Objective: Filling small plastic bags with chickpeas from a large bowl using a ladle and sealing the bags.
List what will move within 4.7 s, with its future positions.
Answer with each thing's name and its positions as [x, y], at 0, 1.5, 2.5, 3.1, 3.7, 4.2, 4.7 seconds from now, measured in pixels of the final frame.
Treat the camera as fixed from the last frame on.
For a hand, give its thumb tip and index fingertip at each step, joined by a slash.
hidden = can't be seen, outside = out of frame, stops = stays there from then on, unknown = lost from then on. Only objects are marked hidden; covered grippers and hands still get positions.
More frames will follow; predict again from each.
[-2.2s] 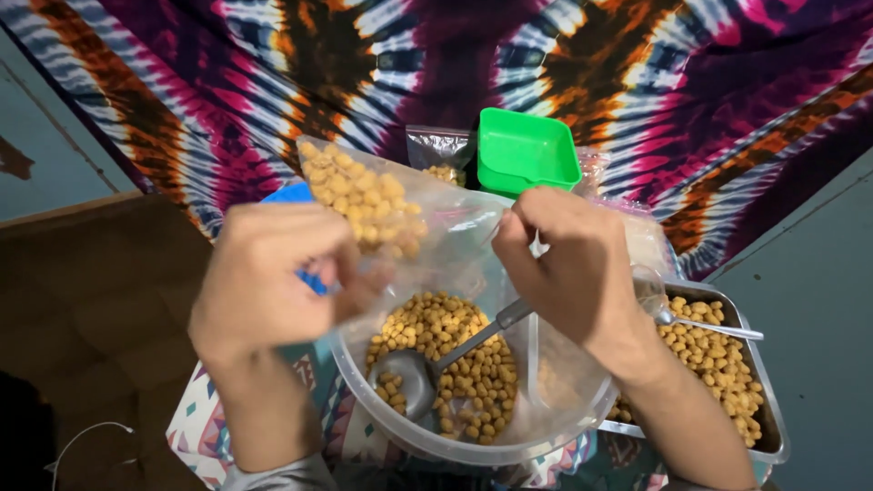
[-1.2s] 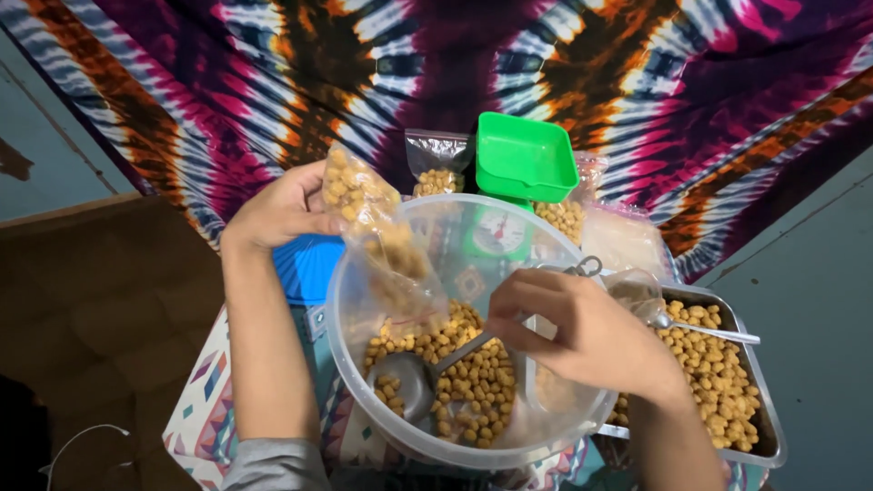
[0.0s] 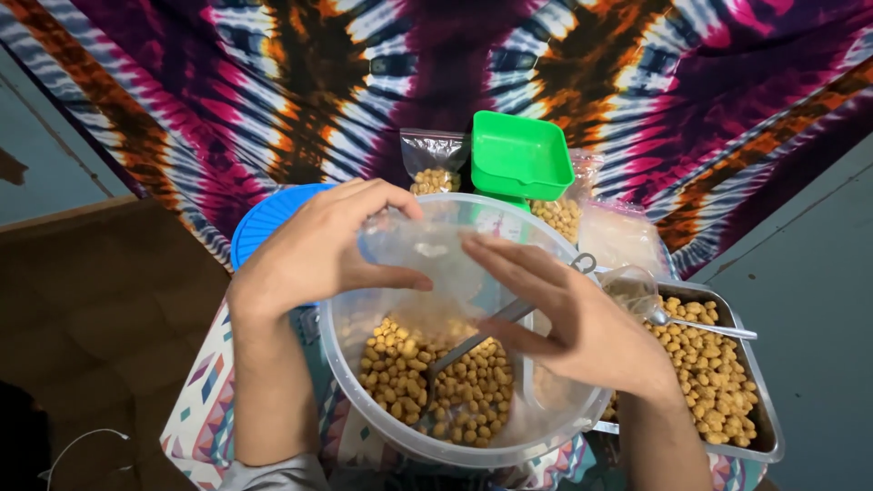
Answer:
clear zip bag with pink seal: [426, 266] [444, 239] [399, 159] [390, 192] [404, 202] [405, 228] [388, 210]
left hand: [430, 290]/[419, 226] [396, 205]/[393, 206] [322, 138]/[317, 142] [322, 129]/[320, 129] [333, 134]/[329, 119] [355, 157]/[362, 149] [300, 128]/[309, 122]
right hand: [480, 332]/[463, 241] [509, 297]/[507, 229] [488, 307]/[468, 264] [497, 297]/[475, 281] [495, 303]/[470, 286] [495, 308]/[473, 302] [500, 302]/[476, 277]

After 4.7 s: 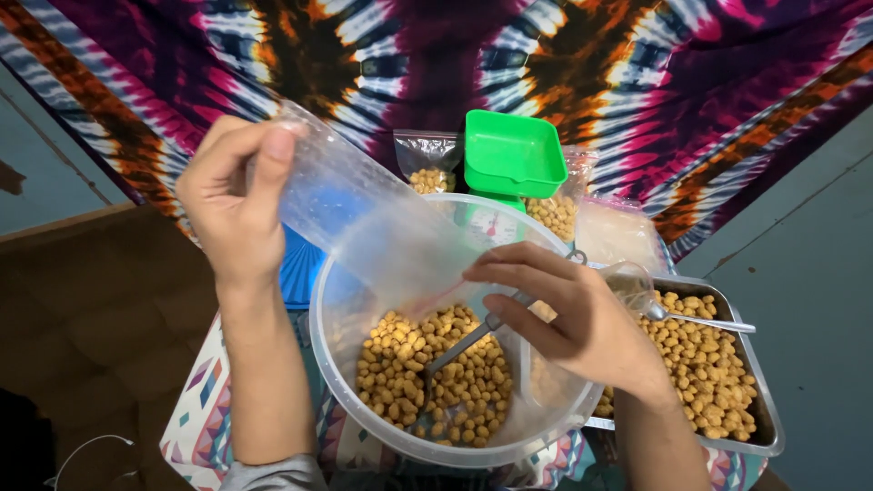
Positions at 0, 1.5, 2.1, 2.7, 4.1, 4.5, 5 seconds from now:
clear zip bag with pink seal: [375, 211] [365, 209] [376, 199] [378, 198] [401, 252] [399, 253] [402, 242]
left hand: [286, 132]/[295, 126] [221, 137]/[232, 132] [241, 140]/[213, 120] [269, 144]/[262, 112] [287, 162]/[282, 159] [275, 161]/[278, 162] [159, 138]/[175, 165]
right hand: [489, 301]/[465, 276] [471, 338]/[444, 291] [474, 342]/[446, 288] [475, 342]/[449, 302] [483, 324]/[483, 245] [482, 326]/[469, 249] [485, 323]/[471, 244]

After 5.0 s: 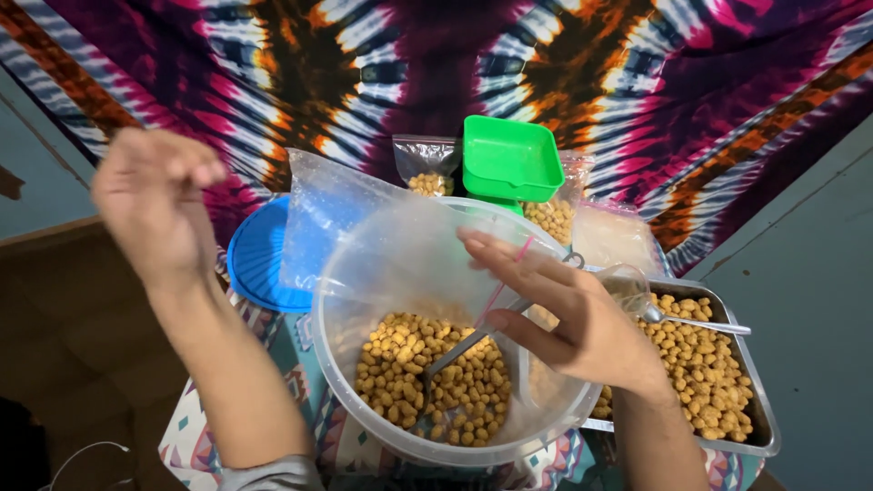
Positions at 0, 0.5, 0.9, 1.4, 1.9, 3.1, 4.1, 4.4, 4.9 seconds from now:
clear zip bag with pink seal: [402, 243] [404, 245] [398, 246] [487, 127] [731, 109] [612, 232] stops
left hand: [165, 140]/[180, 167] [324, 223]/[318, 206] [317, 209]/[316, 169] [247, 154]/[245, 187] [382, 227]/[406, 202] [394, 220]/[415, 195] [434, 303]/[414, 131] [392, 184]/[384, 140] [404, 159]/[405, 160]
right hand: [484, 322]/[471, 244] [484, 320]/[483, 249] [482, 324]/[474, 238] [550, 242]/[573, 167] [747, 170]/[775, 136] [646, 176]/[645, 207] [458, 371]/[408, 270] [483, 331]/[476, 301] [490, 330]/[465, 305]

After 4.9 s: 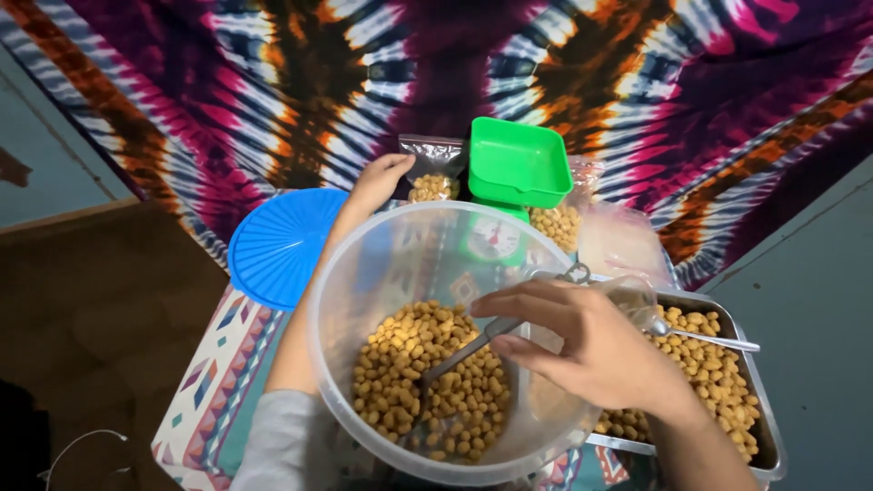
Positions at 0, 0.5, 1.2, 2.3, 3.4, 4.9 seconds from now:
clear zip bag with pink seal: [434, 168] [434, 173] [430, 164] hidden [479, 308] [465, 349]
left hand: [413, 158]/[414, 159] [426, 183]/[426, 180] [423, 186]/[409, 177] [414, 179]/[349, 160] [463, 304]/[416, 281] [468, 293]/[466, 276]
right hand: [496, 343]/[471, 315] [495, 351]/[472, 328] [494, 346]/[475, 325] [435, 246]/[445, 194] [503, 341]/[499, 347] [480, 291]/[495, 343]

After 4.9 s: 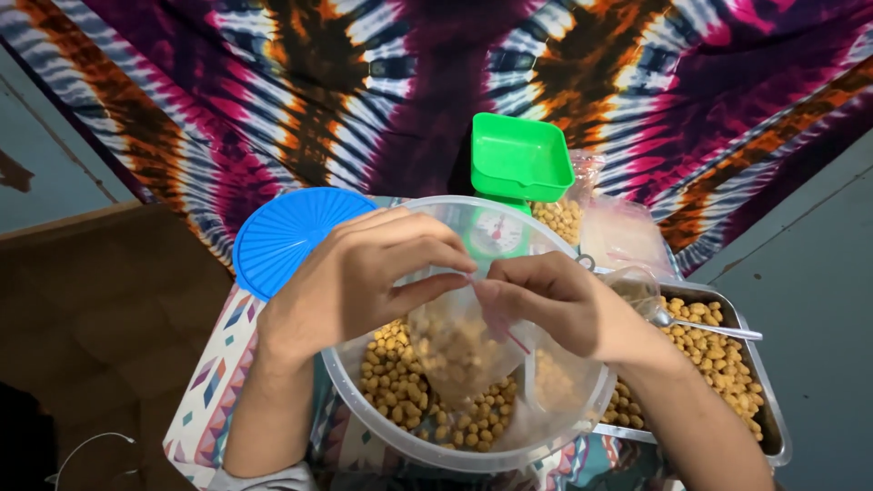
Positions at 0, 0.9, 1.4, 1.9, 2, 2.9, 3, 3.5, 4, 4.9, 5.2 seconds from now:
clear zip bag with pink seal: [464, 334] [460, 328] [465, 356] [469, 350] [464, 350] [462, 317] [454, 314] [465, 299] [463, 253] [403, 136] [397, 174]
left hand: [467, 285]/[465, 269] [459, 282]/[447, 281] [468, 305]/[475, 286] [465, 295]/[465, 292] [463, 289]/[461, 282] [460, 291]/[468, 258] [459, 283]/[443, 279] [457, 296]/[455, 292] [407, 242]/[410, 198] [347, 202]/[369, 144] [326, 121]/[372, 119]
right hand: [479, 284]/[495, 336] [478, 305]/[490, 335] [471, 307]/[500, 347] [476, 301]/[495, 341] [481, 288]/[496, 332] [468, 258]/[497, 293] [471, 263]/[484, 295] [512, 238]/[526, 253] [518, 187]/[513, 212] [522, 97]/[493, 108] [495, 227]/[478, 243]

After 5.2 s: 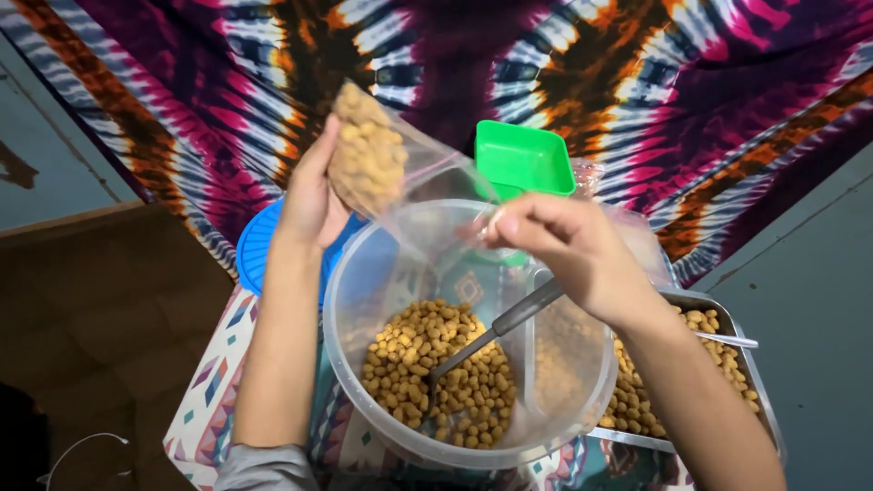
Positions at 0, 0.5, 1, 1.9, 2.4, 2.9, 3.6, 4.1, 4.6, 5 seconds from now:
clear zip bag with pink seal: [402, 175] [411, 217] [416, 263] [447, 257] [482, 191] [481, 173] [475, 246] [478, 228] [462, 245] [451, 247]
left hand: [335, 122]/[378, 122] [369, 141]/[388, 136] [440, 238]/[439, 215] [452, 262]/[446, 187] [429, 249]/[425, 177] [397, 184]/[375, 135] [408, 213]/[393, 165] [399, 186]/[364, 157] [416, 207]/[386, 188] [413, 226]/[387, 178]
right hand: [498, 225]/[481, 241] [523, 221]/[509, 235] [478, 269]/[458, 232] [500, 255]/[477, 232] [538, 233]/[530, 166] [606, 220]/[583, 208] [579, 263]/[588, 212] [590, 224]/[594, 208] [516, 262]/[523, 214] [496, 266]/[474, 218]

